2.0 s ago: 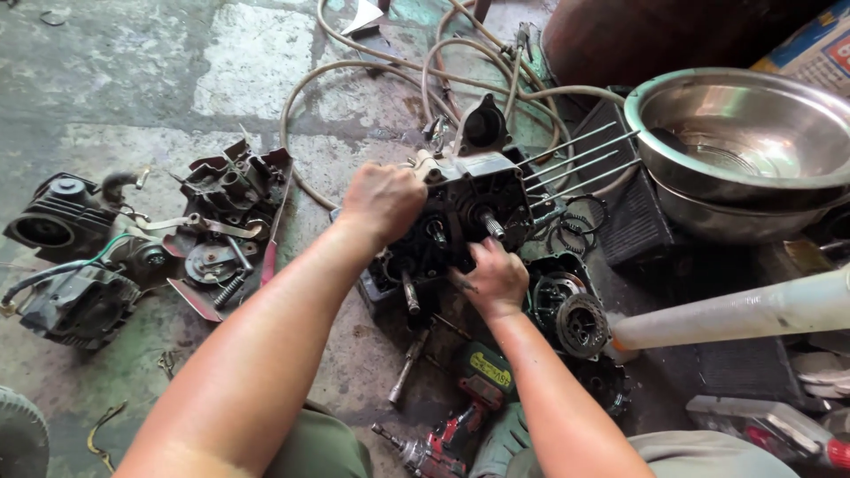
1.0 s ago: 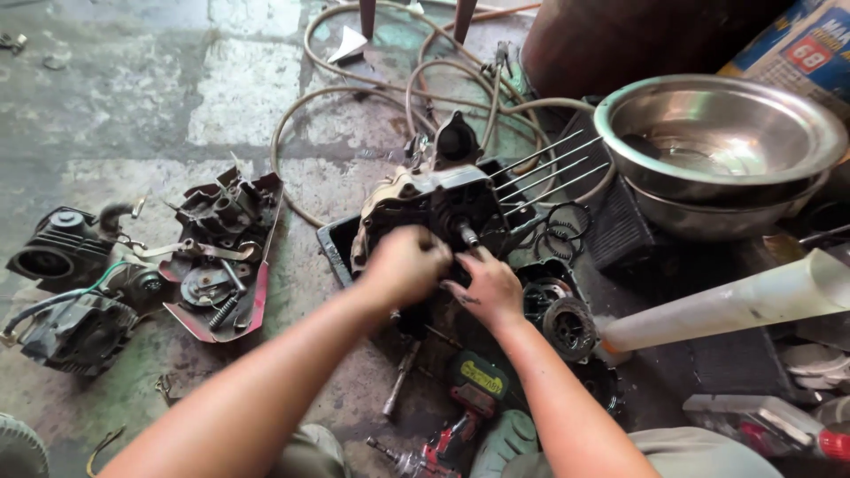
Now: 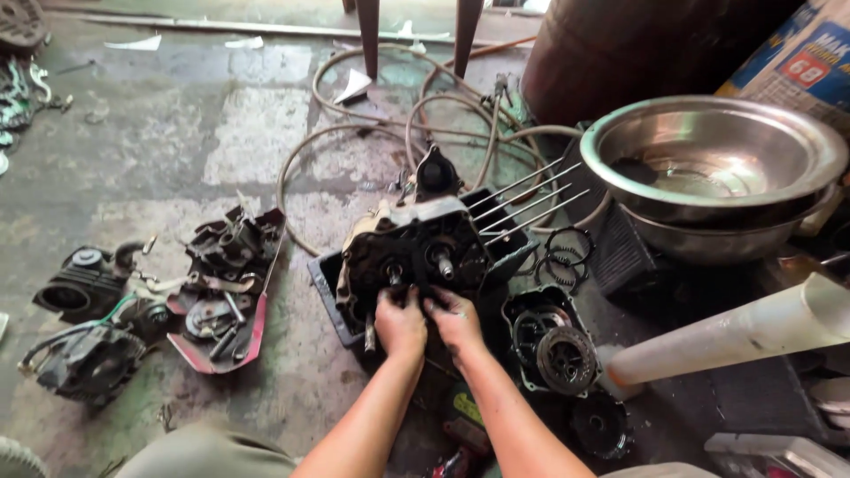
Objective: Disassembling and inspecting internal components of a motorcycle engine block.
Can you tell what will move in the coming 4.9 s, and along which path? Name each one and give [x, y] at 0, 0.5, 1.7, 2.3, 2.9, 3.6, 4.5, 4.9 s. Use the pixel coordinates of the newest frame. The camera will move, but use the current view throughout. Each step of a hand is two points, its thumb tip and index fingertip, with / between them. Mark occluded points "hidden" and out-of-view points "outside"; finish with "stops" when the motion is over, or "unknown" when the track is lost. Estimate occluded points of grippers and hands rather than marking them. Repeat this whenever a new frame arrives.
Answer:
right hand: [424, 303]/[424, 288] [427, 300]/[425, 286] [433, 297]/[433, 283] [435, 294]/[433, 281] [421, 295]/[424, 271] [412, 281]/[420, 270] stops

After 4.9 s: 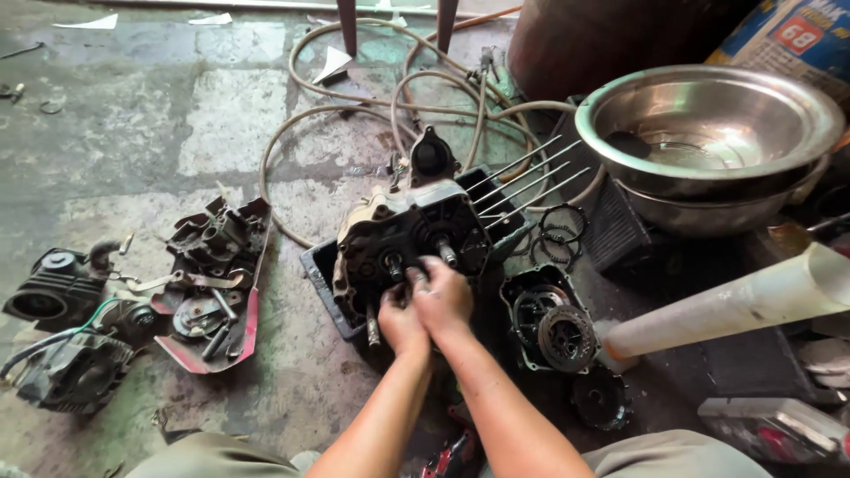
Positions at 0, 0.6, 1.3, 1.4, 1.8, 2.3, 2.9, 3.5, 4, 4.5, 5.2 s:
gear shift shaft with black lever arm: [414, 272] [410, 274] [415, 273] [411, 278] [411, 277] [408, 279] [411, 274] [427, 267] [411, 276] [414, 277] [431, 261]
left hand: [415, 283]/[408, 284] [414, 284]/[409, 287] [414, 286]/[412, 287] [415, 287]/[412, 288] [417, 288]/[412, 287] [415, 288]/[411, 289] [418, 282]/[410, 276] [412, 262]/[409, 257] [417, 287]/[415, 280] stops

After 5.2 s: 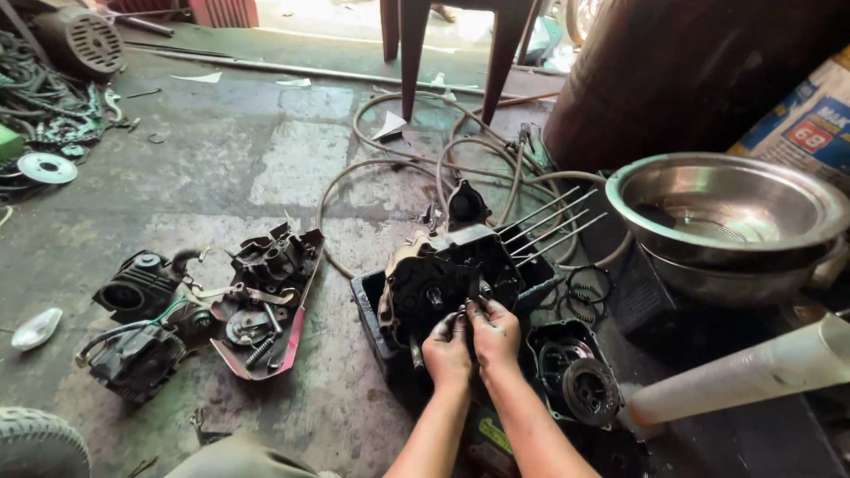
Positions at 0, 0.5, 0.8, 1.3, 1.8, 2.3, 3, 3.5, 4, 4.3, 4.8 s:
gear shift shaft with black lever arm: [470, 300] [448, 322] [471, 304] [487, 313] [487, 325] [579, 329] [608, 348] [599, 338] [600, 344] [583, 358] [580, 362]
left hand: [458, 319]/[457, 315] [455, 328]/[455, 323] [458, 323]/[459, 319] [480, 324]/[480, 320] [496, 345]/[485, 331] [606, 369]/[564, 317] [492, 446]/[477, 412] [408, 430]/[388, 414] [410, 423]/[390, 411] [410, 416]/[389, 408] [413, 373]/[386, 343]
right hand: [468, 304]/[465, 299] [458, 308]/[460, 299] [466, 307]/[464, 303] [491, 307]/[489, 302] [488, 321]/[488, 311] [608, 297]/[597, 291] [622, 337]/[616, 326] [610, 327]/[602, 307] [633, 346]/[621, 325] [617, 375]/[599, 354] [605, 394]/[595, 364]

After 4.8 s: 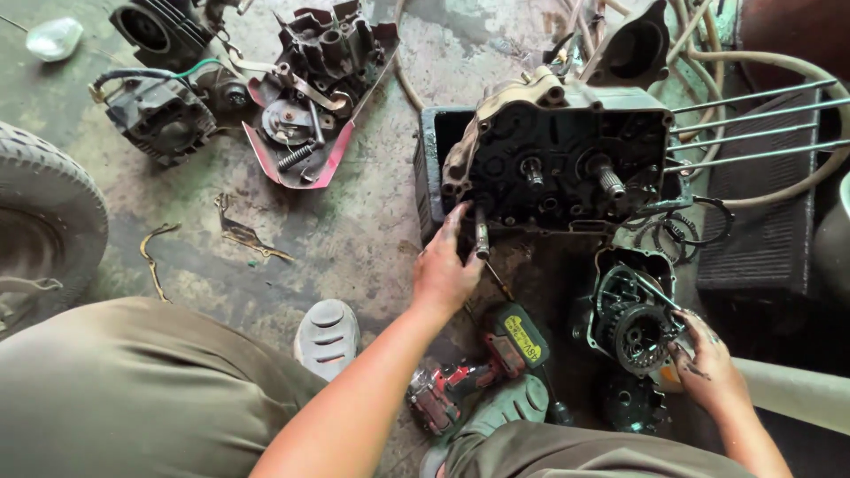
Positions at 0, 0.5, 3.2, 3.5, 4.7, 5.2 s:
gear shift shaft with black lever arm: [664, 303] [671, 303] hidden hidden [710, 342] [710, 342]
left hand: [481, 248]/[462, 202] [486, 259]/[470, 204] outside [374, 319]/[357, 250] unknown

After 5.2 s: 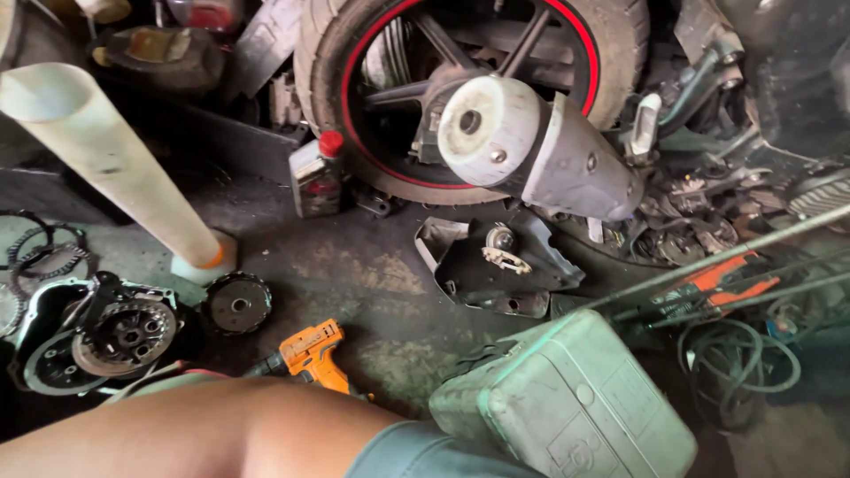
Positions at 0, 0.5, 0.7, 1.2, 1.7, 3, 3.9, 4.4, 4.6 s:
right hand: [116, 422]/[99, 406] outside outside outside outside outside outside [53, 422]/[37, 411] [78, 398]/[65, 388]

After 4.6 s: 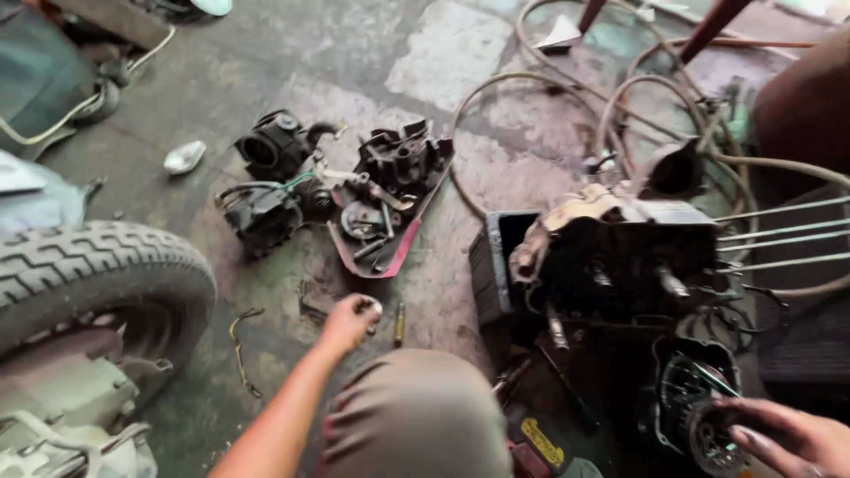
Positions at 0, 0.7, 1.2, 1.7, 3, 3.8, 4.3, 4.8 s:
small yellow-handled screwdriver: [400, 323] [413, 309] [659, 320] [525, 345] hidden hidden hidden hidden
left hand: [378, 309]/[375, 307] [416, 318]/[404, 300] [626, 345]/[633, 287] [526, 334]/[562, 262] [531, 312]/[545, 235] [517, 303]/[520, 236] [531, 323]/[520, 252] [532, 328]/[514, 252]
right hand: [727, 432]/[719, 410] [745, 476]/[740, 446] [629, 318]/[605, 289] [521, 333]/[510, 330] [529, 326]/[520, 330] [516, 327]/[508, 323] [538, 335]/[542, 335] [544, 340]/[551, 340]

